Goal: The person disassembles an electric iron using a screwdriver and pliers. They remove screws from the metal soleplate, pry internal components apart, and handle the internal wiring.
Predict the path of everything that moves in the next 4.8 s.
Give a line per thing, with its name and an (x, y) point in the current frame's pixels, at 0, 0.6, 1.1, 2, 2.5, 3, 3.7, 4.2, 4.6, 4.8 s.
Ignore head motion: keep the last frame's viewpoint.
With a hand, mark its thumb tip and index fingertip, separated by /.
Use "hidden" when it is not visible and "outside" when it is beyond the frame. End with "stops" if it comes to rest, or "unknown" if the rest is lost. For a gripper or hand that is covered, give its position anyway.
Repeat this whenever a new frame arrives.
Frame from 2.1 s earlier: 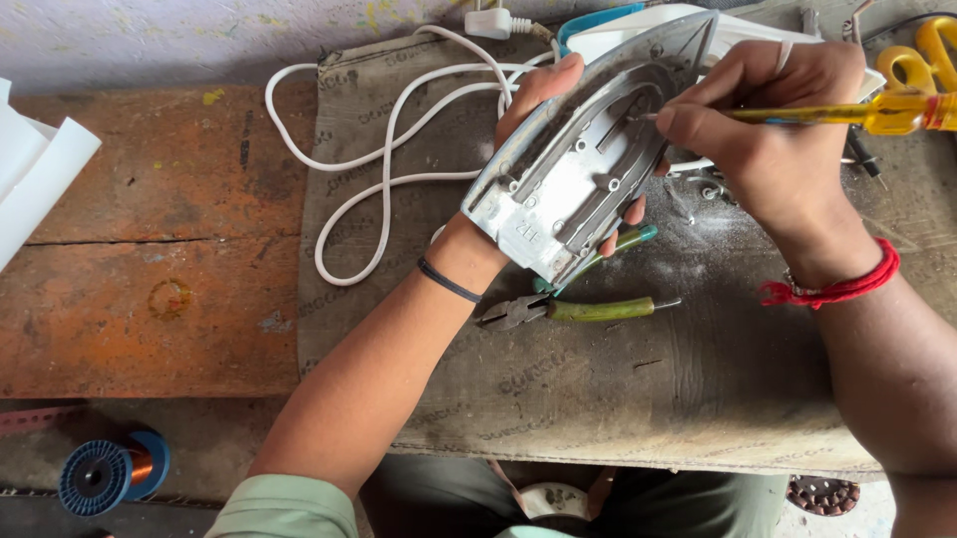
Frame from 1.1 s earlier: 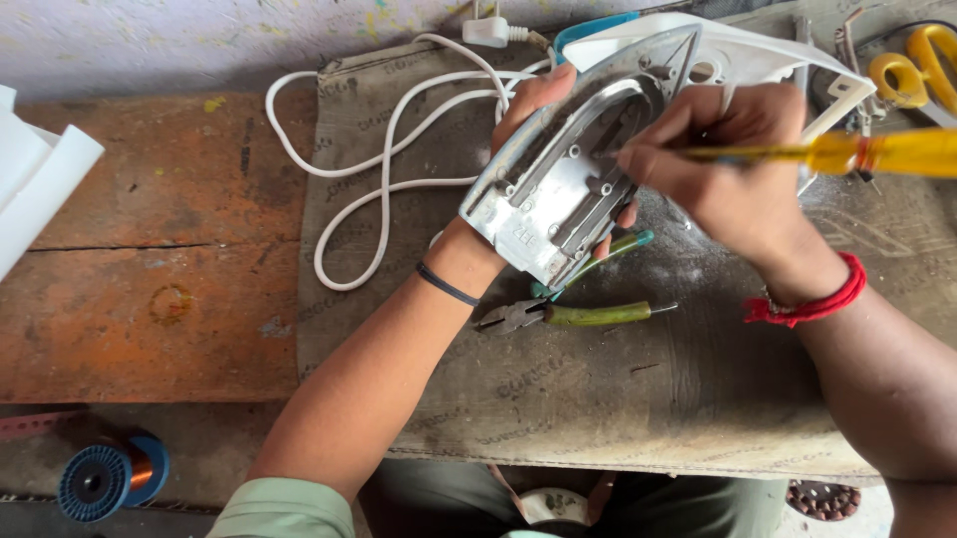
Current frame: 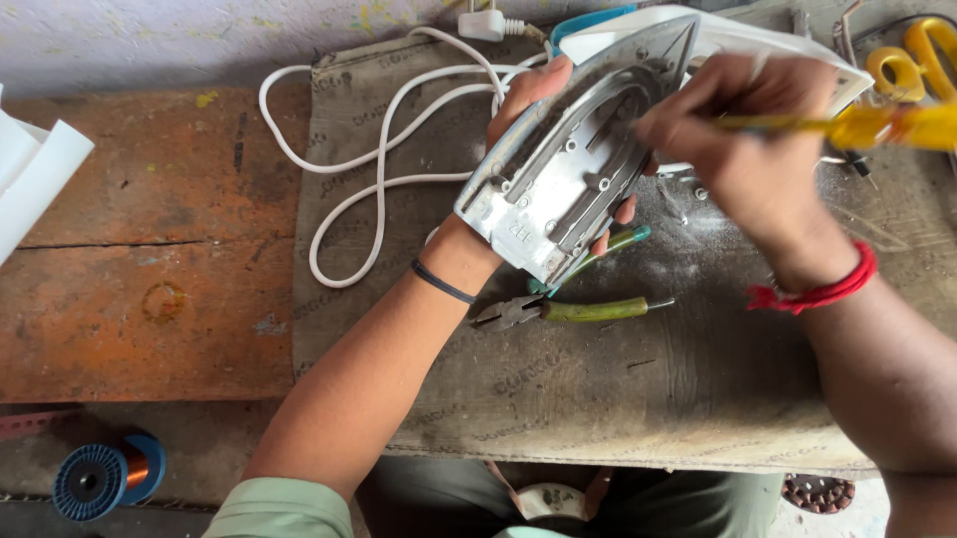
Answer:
metal iron soleplate: (574, 154) (573, 153) (575, 149) (575, 153) (577, 152) (582, 150) (578, 149) (578, 151) (557, 144) (541, 117)
yellow-handled screwdriver: (831, 127) (827, 132) (836, 117) (837, 124) (833, 127) (817, 147) (835, 124) (837, 121) (891, 118) (843, 213)
left hand: (548, 64)/(645, 114) (546, 64)/(646, 120) (544, 64)/(642, 116) (549, 64)/(644, 126) (549, 67)/(644, 122) (553, 61)/(646, 114) (548, 65)/(644, 119) (549, 63)/(645, 120) (516, 53)/(636, 92) (465, 44)/(610, 57)
right hand: (651, 116)/(657, 132) (647, 117)/(657, 137) (661, 116)/(668, 125) (664, 113)/(668, 121) (651, 116)/(656, 134) (640, 132)/(658, 149) (662, 112)/(670, 122) (664, 110)/(676, 121) (744, 68)/(755, 99) (726, 97)/(710, 105)

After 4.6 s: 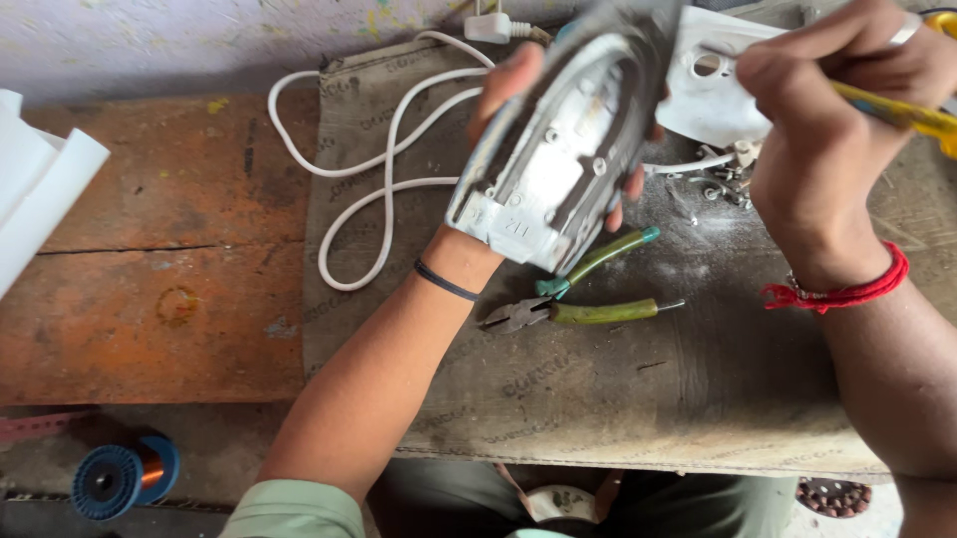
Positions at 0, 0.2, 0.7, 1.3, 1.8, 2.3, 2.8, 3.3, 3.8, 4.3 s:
metal iron soleplate: (562, 142) (546, 116) (556, 115) (564, 121) (565, 120) (573, 118) (575, 127) (587, 133) stops
yellow-handled screwdriver: (905, 115) (854, 212) (771, 308) (773, 302) (765, 317) (793, 304) (807, 279) (777, 272) (799, 252) (804, 245)
left hand: (521, 50)/(643, 89) (470, 42)/(616, 54) (480, 44)/(611, 55) (500, 48)/(582, 62) (497, 53)/(583, 57) (514, 43)/(639, 70) (522, 48)/(641, 92) (532, 66)/(629, 97) stops
right hand: (753, 64)/(764, 95) (734, 94)/(718, 103) (629, 208)/(618, 179) (633, 190)/(623, 173) (618, 200)/(619, 185) (666, 176)/(669, 192) (674, 152)/(674, 151) (648, 150)/(658, 157) (661, 151)/(666, 173) (644, 151)/(659, 173)

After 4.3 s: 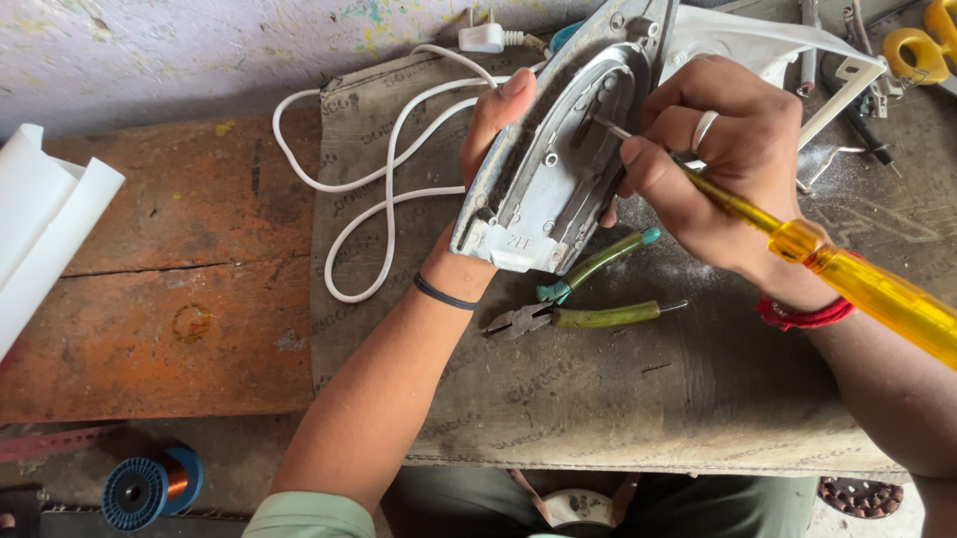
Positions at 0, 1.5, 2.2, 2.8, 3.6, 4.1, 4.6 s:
metal iron soleplate: (567, 139) (564, 138) (570, 142) (569, 142) (546, 135) (555, 145) (560, 146)
yellow-handled screwdriver: (796, 241) (797, 238) (787, 258) (803, 237) (842, 187) (846, 111) (843, 91)
right hand: (628, 155)/(645, 175) (633, 144)/(643, 162) (627, 161)/(643, 173) (633, 142)/(646, 173) (694, 120)/(708, 149) (649, 75)/(710, 77) (655, 72)/(702, 67)

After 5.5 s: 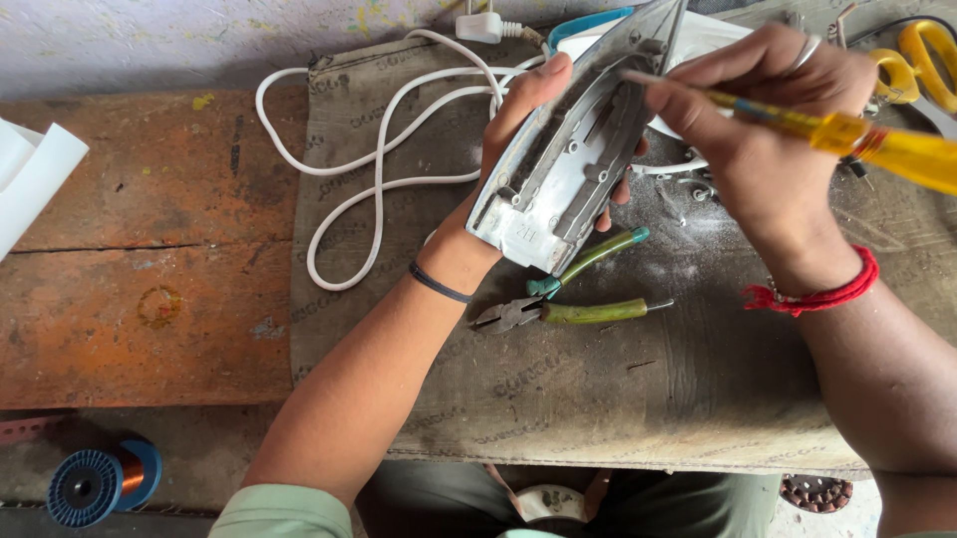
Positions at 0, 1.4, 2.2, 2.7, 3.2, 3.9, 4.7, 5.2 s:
yellow-handled screwdriver: (834, 133) (826, 145) (812, 161) (799, 174) (806, 184) (808, 224) (750, 276) (787, 236)
left hand: (548, 56)/(642, 103) (549, 72)/(640, 117) (551, 74)/(636, 128) (556, 73)/(634, 129) (549, 83)/(629, 111) (572, 75)/(626, 128) (558, 77)/(622, 107) (563, 87)/(628, 128)
right hand: (662, 88)/(687, 92) (652, 96)/(668, 108) (639, 117)/(651, 125) (636, 131)/(640, 136) (631, 144)/(640, 155) (639, 153)/(652, 172) (609, 191)/(638, 208) (629, 175)/(646, 186)

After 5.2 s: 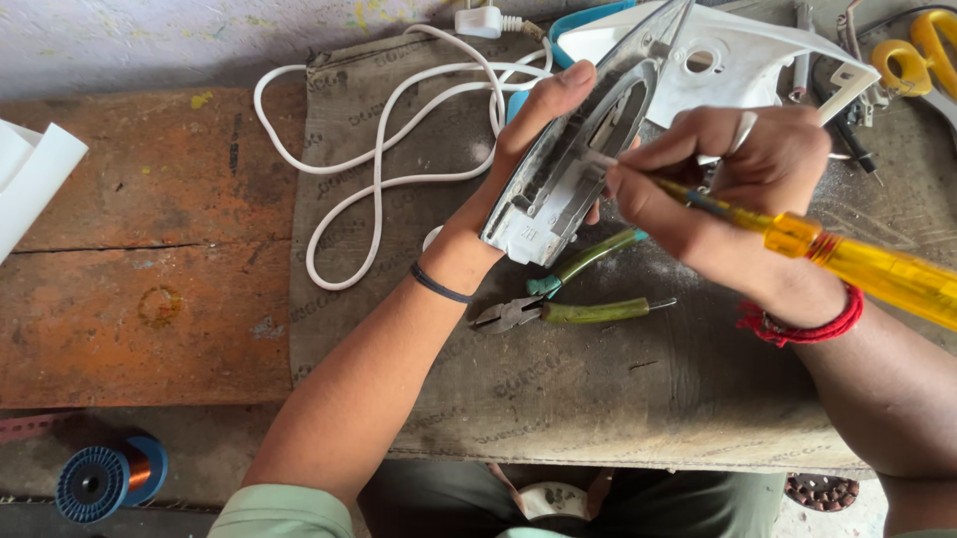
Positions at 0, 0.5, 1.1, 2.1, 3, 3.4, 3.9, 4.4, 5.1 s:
metal iron soleplate: (585, 138) (588, 139) (588, 138) (583, 145) (590, 148) (591, 148) (558, 144) (532, 124) (539, 131)
yellow-handled screwdriver: (790, 235) (796, 235) (804, 214) (770, 244) (800, 228) (816, 220) (908, 151) (800, 242) (765, 232)
left hand: (560, 83)/(628, 124) (566, 84)/(630, 125) (565, 88)/(625, 134) (565, 94)/(635, 94) (592, 80)/(623, 140) (594, 76)/(629, 137) (531, 53)/(641, 83) (471, 16)/(608, 49) (485, 29)/(604, 66)
right hand: (628, 173)/(645, 184) (629, 168)/(637, 182) (617, 177)/(631, 185) (603, 198)/(620, 209) (635, 154)/(652, 160) (642, 163)/(656, 163) (717, 80)/(732, 103) (620, 188)/(642, 194) (600, 211)/(623, 218)

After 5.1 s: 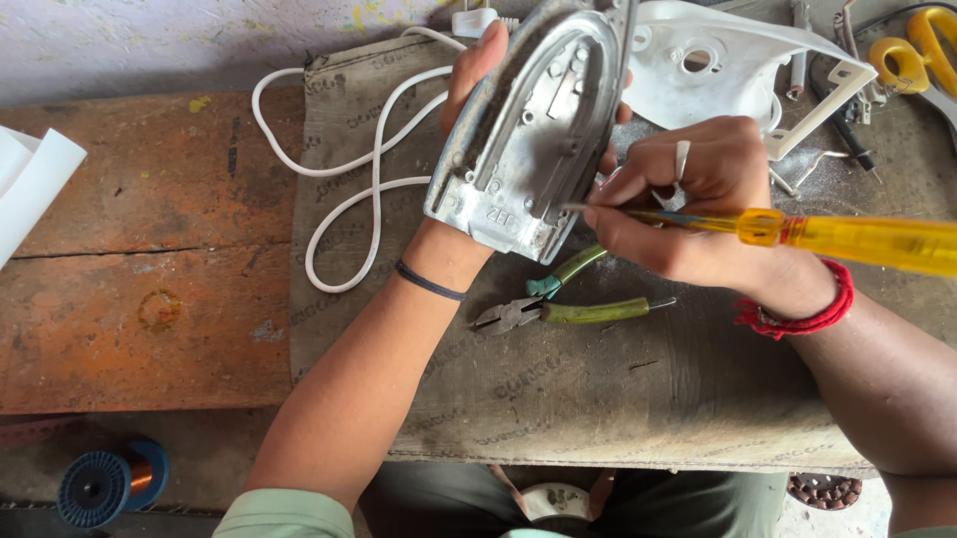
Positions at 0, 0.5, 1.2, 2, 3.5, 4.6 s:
metal iron soleplate: (538, 127) (475, 85) (486, 94) (483, 92) (489, 36) (478, 45)
yellow-handled screwdriver: (766, 227) (774, 202) (783, 174) (779, 194) (775, 253) (736, 238)
left hand: (484, 25)/(603, 61) (377, 19)/(512, 4) (389, 24)/(533, 12) (385, 24)/(531, 9) (393, 17)/outside (402, 30)/outside
right hand: (600, 207)/(622, 214) (601, 172)/(613, 178) (599, 188)/(613, 193) (599, 206)/(610, 206) (671, 128)/(641, 104) (624, 145)/(637, 146)

